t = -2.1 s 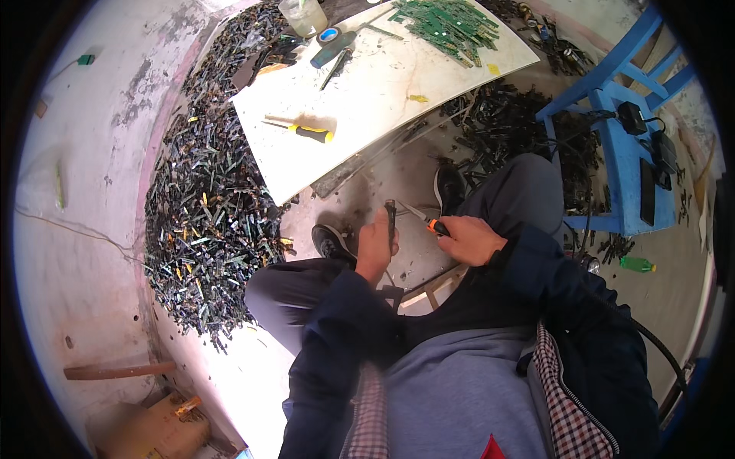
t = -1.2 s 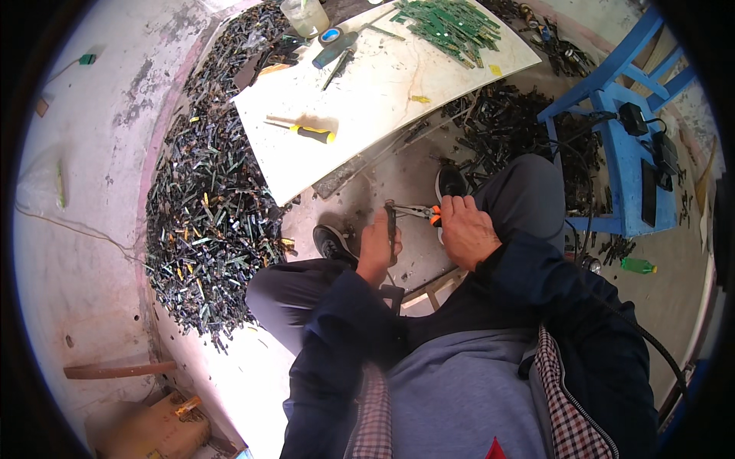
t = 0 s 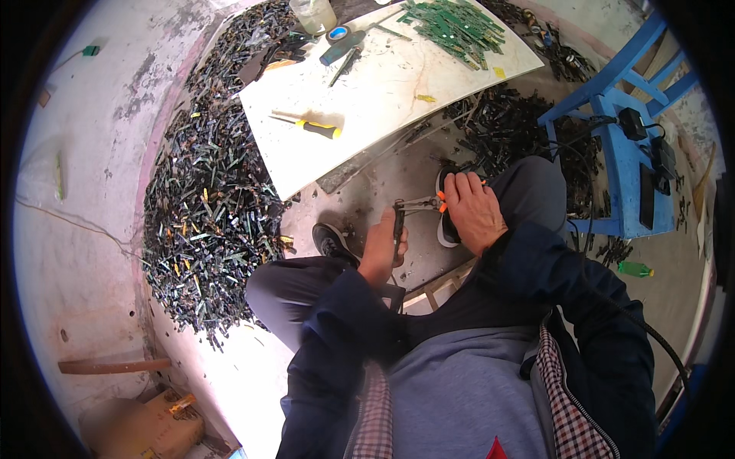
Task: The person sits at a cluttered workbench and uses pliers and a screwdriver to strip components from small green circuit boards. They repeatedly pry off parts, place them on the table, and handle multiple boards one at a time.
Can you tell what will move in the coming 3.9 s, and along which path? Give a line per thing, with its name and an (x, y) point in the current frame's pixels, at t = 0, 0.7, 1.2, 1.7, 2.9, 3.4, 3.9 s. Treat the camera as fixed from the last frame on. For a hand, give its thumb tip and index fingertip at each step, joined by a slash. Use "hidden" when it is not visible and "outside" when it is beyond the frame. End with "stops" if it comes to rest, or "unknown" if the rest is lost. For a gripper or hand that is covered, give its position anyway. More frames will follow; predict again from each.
orange and black needle-nose pliers: (441, 202) (437, 199) (443, 220) (439, 199) (434, 201) (434, 209) (432, 227)
right hand: (459, 203)/(453, 178) (454, 199)/(451, 183) (453, 234)/(450, 223) (454, 202)/(449, 185) (452, 200)/(450, 187) (447, 209)/(449, 204) (436, 247)/(445, 249)

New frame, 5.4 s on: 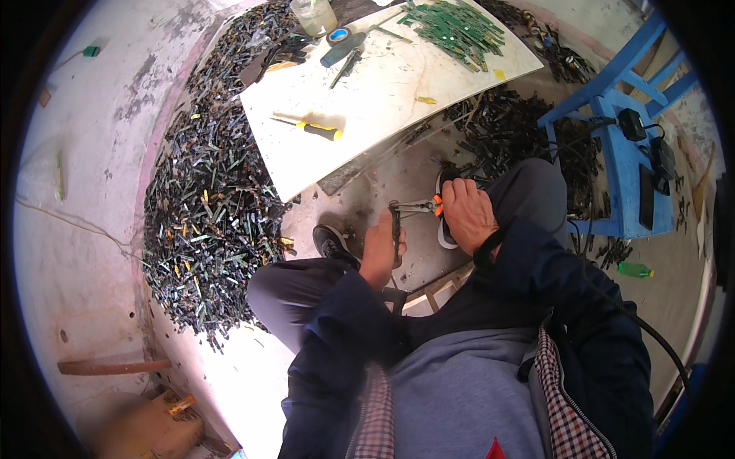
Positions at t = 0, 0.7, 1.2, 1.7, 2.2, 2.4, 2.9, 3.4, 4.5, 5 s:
orange and black needle-nose pliers: (438, 205) (439, 200) (437, 205) (432, 228) (438, 215) (439, 210) (439, 204) (439, 205) (432, 214) (434, 210)
right hand: (450, 204)/(450, 193) (454, 197)/(451, 184) (449, 205)/(450, 201) (435, 250)/(443, 253) (444, 232)/(445, 217) (446, 225)/(448, 208) (451, 209)/(449, 196) (452, 208)/(448, 196) (445, 222)/(446, 212) (446, 217)/(446, 208)

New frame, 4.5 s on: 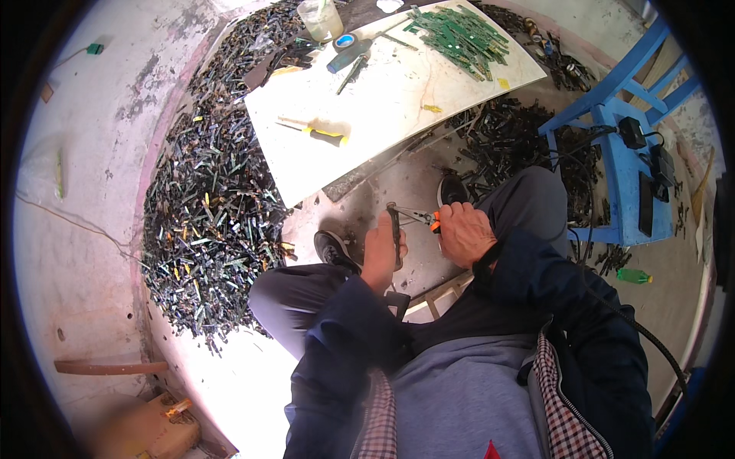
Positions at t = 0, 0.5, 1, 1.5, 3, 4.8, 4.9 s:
orange and black needle-nose pliers: (435, 221) (437, 218) (437, 221) (449, 217) (443, 181) (445, 88) (445, 88)
narrow green circuit board strip: (396, 226) (396, 226) (399, 226) (394, 222) (365, 212) (407, 222) (415, 209)
left hand: (382, 210)/(400, 239) (383, 210)/(401, 239) (386, 209)/(404, 237) (382, 208)/(398, 240) (347, 204)/(369, 239) (384, 208)/(410, 238) (385, 208)/(412, 242)
right hand: (448, 230)/(449, 220) (449, 225)/(449, 215) (447, 229)/(449, 220) (450, 239)/(441, 238) (444, 204)/(438, 198) (414, 236)/(410, 213) (433, 204)/(422, 203)

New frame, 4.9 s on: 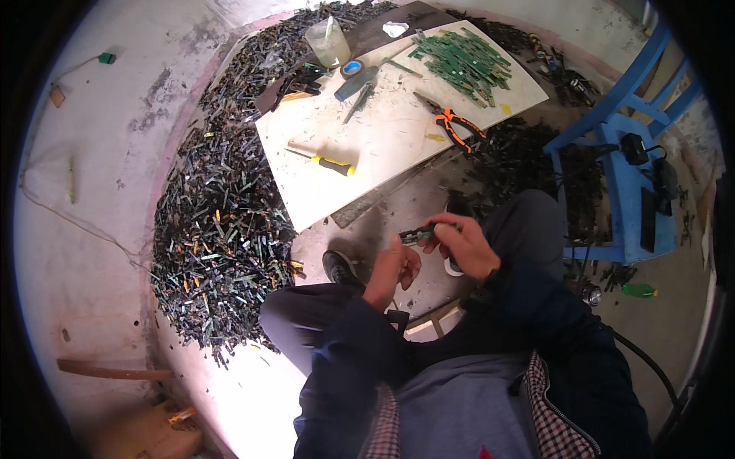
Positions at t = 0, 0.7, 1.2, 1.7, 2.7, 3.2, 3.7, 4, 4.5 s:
narrow green circuit board strip: (418, 235) (431, 237) (425, 234) (425, 243) (424, 247) (430, 271) (428, 270) (423, 250) (420, 254)
left hand: (390, 233)/(415, 266) (417, 247)/(420, 276) (416, 245)/(415, 277) (415, 248)/(413, 284) (412, 247)/(407, 281) (416, 265)/(402, 300) (412, 263)/(400, 300) (409, 248)/(406, 284) (404, 246)/(403, 283)
right hand: (436, 231)/(425, 230) (430, 238)/(422, 244) (439, 222)/(426, 226) (440, 226)/(427, 227) (443, 230)/(429, 231) (454, 261)/(439, 259) (455, 260)/(445, 255) (441, 231)/(428, 235) (438, 233)/(428, 233)

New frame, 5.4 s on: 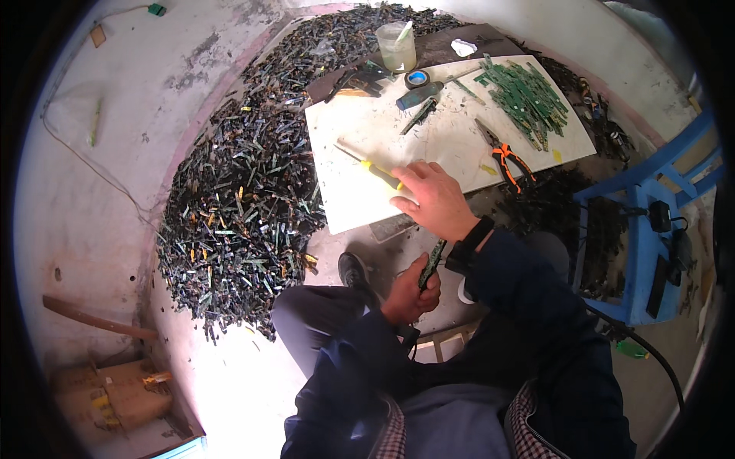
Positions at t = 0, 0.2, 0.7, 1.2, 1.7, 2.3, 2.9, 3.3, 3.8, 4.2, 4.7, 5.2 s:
yellow and black screwdriver: (371, 168) (372, 168) (410, 180) (468, 197) (481, 250) (478, 251) (479, 249) (479, 250) (480, 246) (480, 246) (486, 231) (471, 235)
narrow green circuit board strip: (431, 264) (427, 259) (419, 252) (412, 240) (413, 240) (417, 240) (417, 240) (418, 241) (418, 243) (420, 242) (425, 246) (446, 264)
left hand: (424, 254)/(426, 285) (420, 250)/(424, 281) (411, 244)/(417, 275) (402, 241)/(412, 272) (400, 240)/(412, 270) (402, 240)/(411, 271) (403, 239)/(412, 270) (405, 240)/(413, 272) (409, 243)/(414, 274) (408, 242)/(415, 274) (416, 249)/(416, 278) (436, 258)/(431, 293)
right hand: (401, 196)/(400, 172) (402, 192)/(402, 176) (430, 198)/(433, 183) (482, 213)/(476, 207) (495, 258)/(488, 246) (496, 251)/(485, 246) (493, 252)/(485, 249) (495, 247)/(486, 253) (493, 248)/(488, 254) (490, 249)/(485, 254) (489, 246)/(484, 240) (464, 252)/(465, 242)

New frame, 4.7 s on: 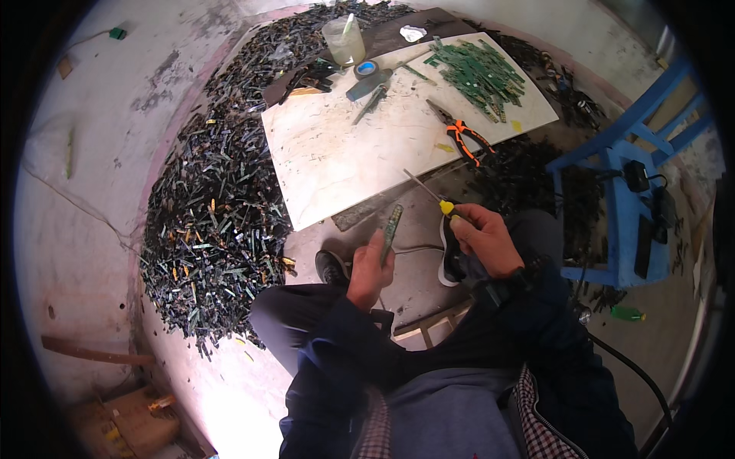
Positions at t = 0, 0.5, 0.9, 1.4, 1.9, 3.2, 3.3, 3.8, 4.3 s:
yellow and black screwdriver: (448, 209) (435, 215) (432, 224) (432, 222) (440, 225) (456, 249) (457, 249) (455, 256) (457, 260)
narrow green circuit board strip: (390, 232) (414, 248) (416, 251) (411, 249) (415, 246) (400, 240) (399, 240) (402, 243) (403, 255)
left hand: (382, 236)/(387, 266) (403, 242)/(403, 278) (406, 244)/(404, 278) (401, 242)/(401, 276) (403, 240)/(404, 274) (386, 237)/(391, 268) (385, 237)/(391, 268) (391, 237)/(392, 272) (394, 248)/(388, 283)
right hand: (454, 223)/(449, 219) (431, 233)/(431, 223) (431, 240)/(433, 227) (430, 237)/(425, 228) (436, 242)/(436, 217) (461, 252)/(452, 254) (461, 252)/(453, 254) (458, 258)/(450, 261) (461, 266)/(455, 260)

